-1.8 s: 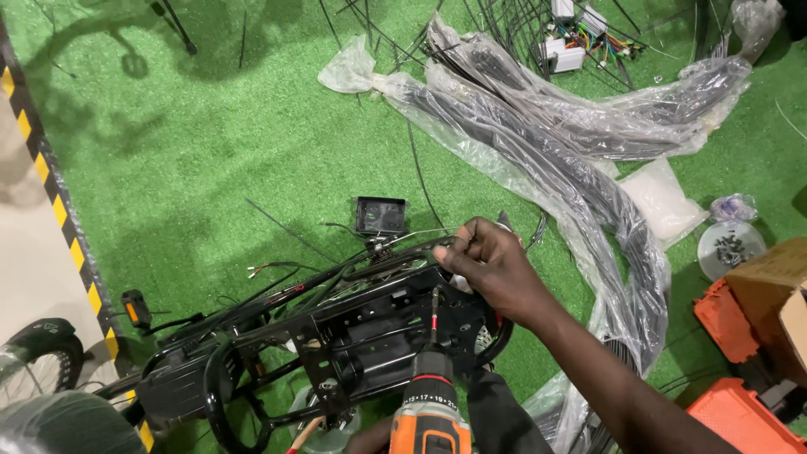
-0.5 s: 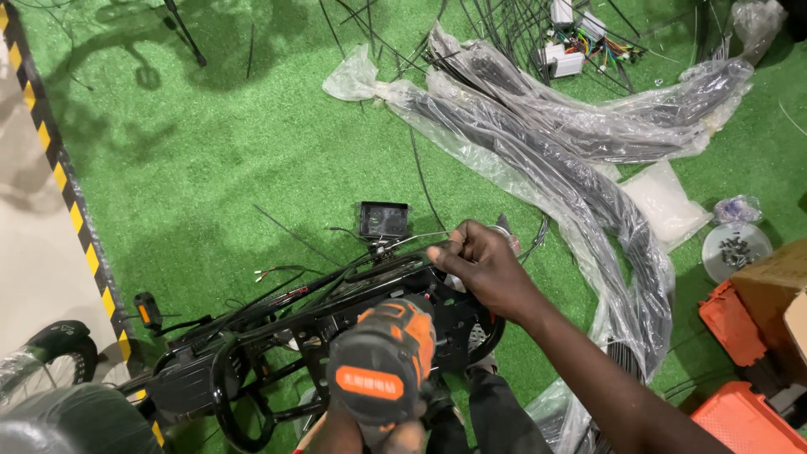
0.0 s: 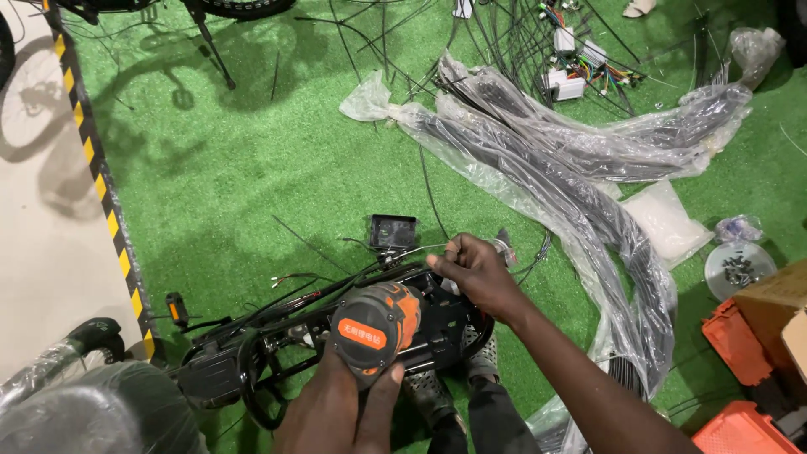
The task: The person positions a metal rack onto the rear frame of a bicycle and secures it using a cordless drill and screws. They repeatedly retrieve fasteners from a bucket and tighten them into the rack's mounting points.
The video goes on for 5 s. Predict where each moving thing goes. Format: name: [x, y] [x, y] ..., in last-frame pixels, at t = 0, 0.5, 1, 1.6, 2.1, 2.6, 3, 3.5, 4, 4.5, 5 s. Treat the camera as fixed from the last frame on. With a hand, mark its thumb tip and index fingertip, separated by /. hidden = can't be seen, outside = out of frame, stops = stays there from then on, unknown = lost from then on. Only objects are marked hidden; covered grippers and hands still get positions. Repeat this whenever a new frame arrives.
orange and black cordless drill: [376, 325] [380, 340] [390, 345] [395, 344] [398, 340] [409, 347] [407, 352] [408, 350] [398, 356] [405, 347] [395, 354]
left hand: [398, 369]/[368, 327] [399, 382]/[354, 346] [420, 391]/[393, 336] [426, 381]/[394, 334] [432, 379]/[397, 334] [436, 378]/[398, 339] [444, 382]/[408, 337] [420, 385]/[400, 324] [425, 391]/[399, 327] [441, 382]/[385, 330] [430, 390]/[395, 345]

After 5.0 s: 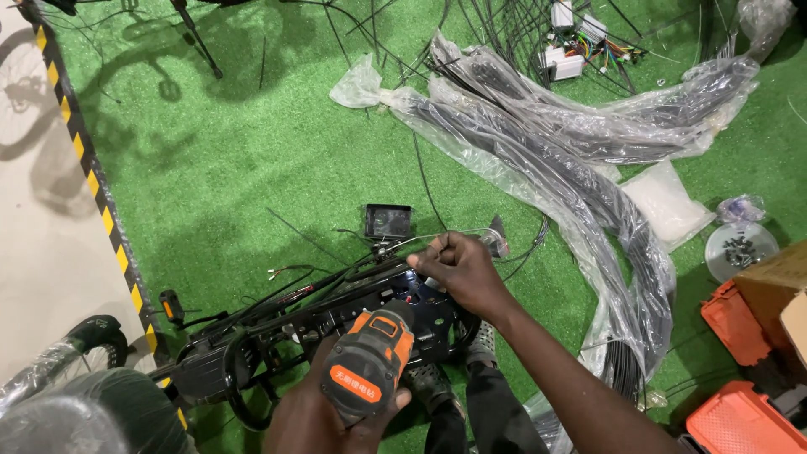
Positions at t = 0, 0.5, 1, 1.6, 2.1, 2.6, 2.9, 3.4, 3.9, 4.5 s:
orange and black cordless drill: [371, 361] [345, 340] [371, 349] [413, 363] [384, 378] [376, 372] [369, 376] [367, 385] [371, 391] [381, 369]
left hand: [405, 397]/[371, 350] [385, 378]/[381, 331] [409, 391]/[404, 329] [404, 424]/[386, 327] [416, 406]/[378, 346] [416, 395]/[373, 351] [411, 398]/[376, 346] [408, 401]/[372, 349] [409, 411]/[402, 361] [414, 396]/[374, 344]

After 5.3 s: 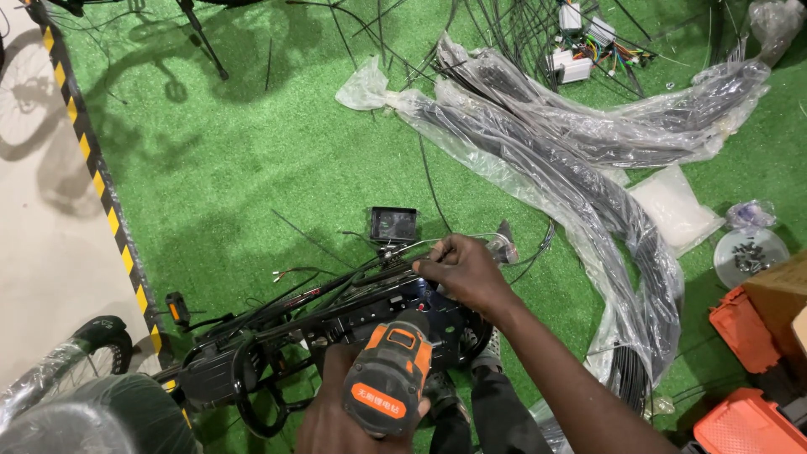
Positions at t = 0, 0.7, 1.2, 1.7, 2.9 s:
orange and black cordless drill: [391, 373] [387, 381] [360, 388] [373, 384] [421, 389]
left hand: [445, 394]/[384, 342] [425, 411]/[379, 355] [406, 416]/[385, 383] [420, 403]/[376, 358] [415, 398]/[386, 346]

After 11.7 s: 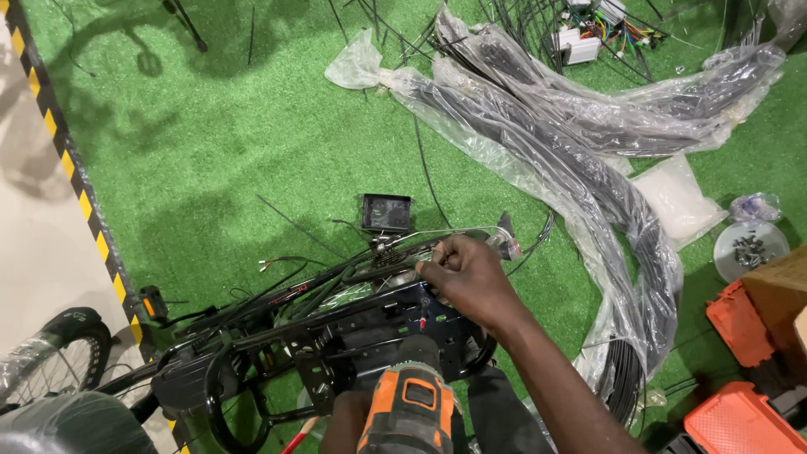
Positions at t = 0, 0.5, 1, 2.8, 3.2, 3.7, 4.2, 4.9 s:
orange and black cordless drill: hidden hidden [390, 408] [413, 372] [522, 446] [532, 441] [507, 419] [506, 418]

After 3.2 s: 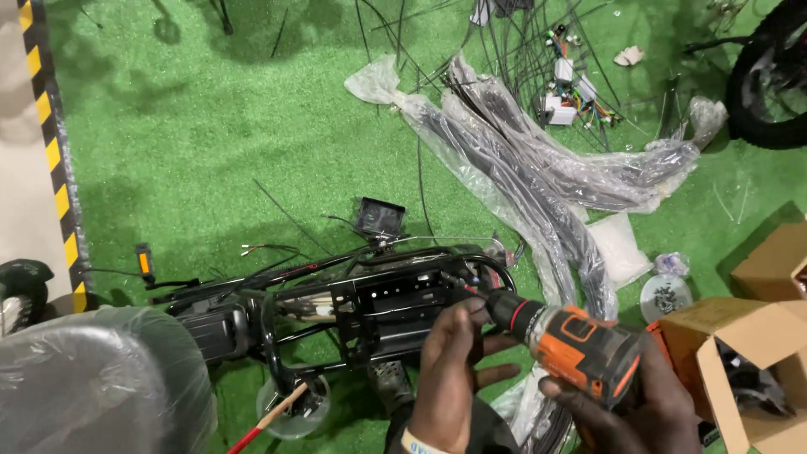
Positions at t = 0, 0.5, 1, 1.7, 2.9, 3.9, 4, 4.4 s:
orange and black cordless drill: [580, 351] [572, 362] [551, 349] [554, 344] [525, 312] [571, 347] [569, 340] [555, 328]
left hand: [468, 314]/[483, 302] [485, 295]/[496, 288] [479, 289]/[491, 279] [477, 289]/[491, 276] [470, 272]/[472, 269] [492, 285]/[492, 276] [487, 289]/[489, 278] [480, 285]/[485, 278]
right hand: [544, 386]/[582, 334] [555, 404]/[573, 325] [545, 386]/[552, 318] [562, 369]/[547, 310] [500, 369]/[501, 332] [547, 383]/[548, 323] [549, 376]/[555, 311] [547, 363]/[544, 327]

